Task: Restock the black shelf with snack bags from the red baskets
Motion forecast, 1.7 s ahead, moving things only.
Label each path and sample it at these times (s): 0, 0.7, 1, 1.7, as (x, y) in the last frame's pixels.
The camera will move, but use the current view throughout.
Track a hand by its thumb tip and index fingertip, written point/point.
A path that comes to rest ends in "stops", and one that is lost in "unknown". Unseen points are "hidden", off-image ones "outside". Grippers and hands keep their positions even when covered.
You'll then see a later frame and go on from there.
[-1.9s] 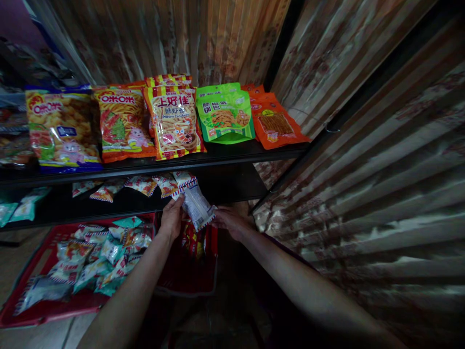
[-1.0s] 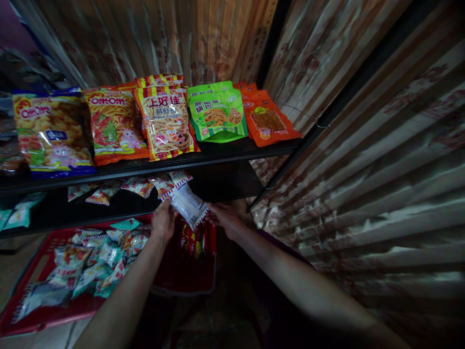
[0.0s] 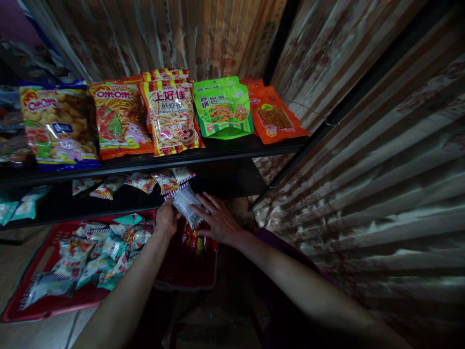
small white and orange snack packet: (188, 206) (214, 194) (210, 195) (202, 203)
left hand: (173, 197)/(176, 198) (194, 199)/(192, 199) stops
right hand: (198, 234)/(191, 207) (223, 194)/(218, 193) (219, 198)/(216, 196) (208, 212)/(210, 208)

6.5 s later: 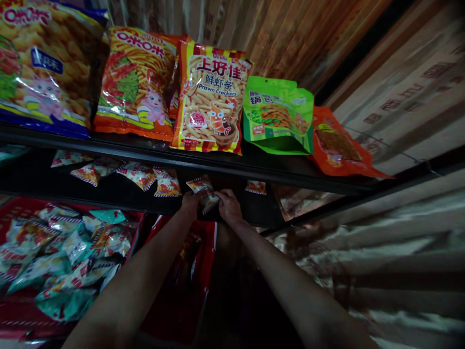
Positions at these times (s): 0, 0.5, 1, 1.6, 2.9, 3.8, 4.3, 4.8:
small white and orange snack packet: (204, 193) (210, 200) (210, 202) (213, 204) stops
left hand: (205, 191)/(201, 191) (210, 201)/(203, 193) (206, 209)/(206, 201) (206, 202)/(204, 203) unknown
right hand: (222, 201)/(213, 193) (212, 202)/(214, 197) (217, 195)/(217, 193) (226, 212)/(228, 211) (228, 211)/(229, 213) (229, 212)/(231, 212) (223, 216)/(225, 216) (221, 214)/(225, 212)

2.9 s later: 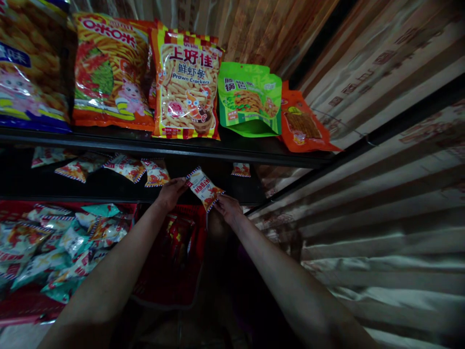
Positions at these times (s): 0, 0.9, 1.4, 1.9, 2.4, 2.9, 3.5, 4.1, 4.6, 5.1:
small white and orange snack packet: (204, 188) (205, 187) (203, 187) (203, 188) (202, 183) (194, 182) (190, 187) (189, 182) (206, 177) (202, 185)
right hand: (216, 194)/(218, 195) (217, 194)/(218, 194) (212, 198)/(213, 198) (210, 196)/(213, 195) (212, 193)/(211, 191) (201, 198)/(195, 198) (191, 212)/(190, 189) (195, 209)/(187, 192) (206, 188)/(210, 178) unknown

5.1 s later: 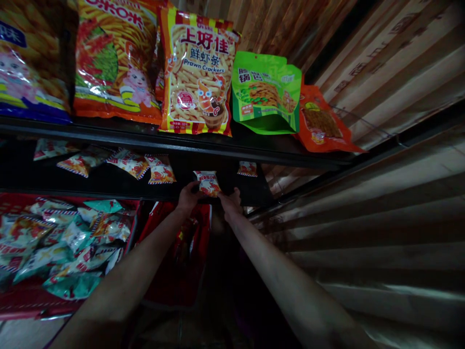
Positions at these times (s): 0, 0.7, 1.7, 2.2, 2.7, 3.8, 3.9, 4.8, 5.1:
small white and orange snack packet: (208, 183) (208, 182) (251, 176) (254, 175) (250, 175) (250, 179) stops
small white and orange snack packet: (160, 170) (160, 170) (160, 170) (160, 170) (160, 170) (160, 170) (157, 163) (191, 180) (195, 179)
left hand: (207, 192)/(202, 182) (206, 198)/(209, 189) (246, 191)/(250, 181) (253, 187)/(254, 177) (248, 189)/(250, 179) (191, 180)/(194, 175) (174, 178)/(175, 170) (184, 182)/(181, 180) (195, 181)/(192, 182)

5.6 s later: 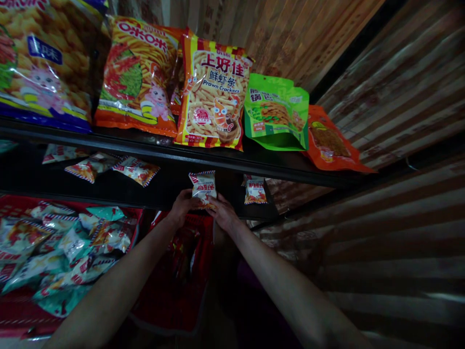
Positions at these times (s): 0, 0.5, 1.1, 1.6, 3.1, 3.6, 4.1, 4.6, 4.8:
small white and orange snack packet: (203, 188) (196, 193) (202, 189) (197, 190) (190, 194) (193, 193) (194, 194) (195, 194) (204, 183)
left hand: (200, 199)/(194, 191) (189, 187)/(187, 186) (192, 191)/(186, 190) (183, 182)/(184, 185) (185, 193)/(186, 189) (188, 193)/(190, 188) (187, 193)/(189, 186) (184, 186)/(188, 186) (184, 185)/(187, 186)
right hand: (208, 198)/(210, 193) (207, 198)/(210, 191) (215, 195)/(219, 192) (208, 200)/(213, 199) (207, 210)/(197, 205) (194, 216)/(197, 194) (200, 215)/(196, 195) (203, 208)/(197, 192) (210, 192)/(210, 184)

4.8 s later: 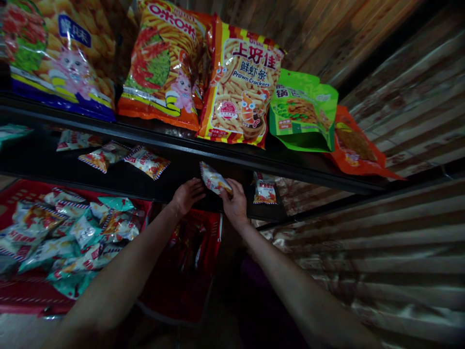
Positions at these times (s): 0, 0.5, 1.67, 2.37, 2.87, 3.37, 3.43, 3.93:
small white and orange snack packet: (216, 180) (211, 189) (201, 195) (206, 194) (222, 186) (229, 176) (230, 172) (238, 171)
left hand: (196, 180)/(199, 181) (198, 183)/(195, 183) (190, 184)/(188, 180) (198, 181)/(199, 178) (215, 190)/(212, 178) (220, 186)/(220, 178) (221, 185)/(223, 177) (230, 180)/(231, 171)
right hand: (222, 190)/(223, 181) (220, 196)/(221, 195) (203, 213)/(209, 210) (210, 202)/(210, 198) (225, 192)/(225, 192) (229, 188)/(233, 185) (229, 186)/(234, 182) (237, 181)/(241, 175)

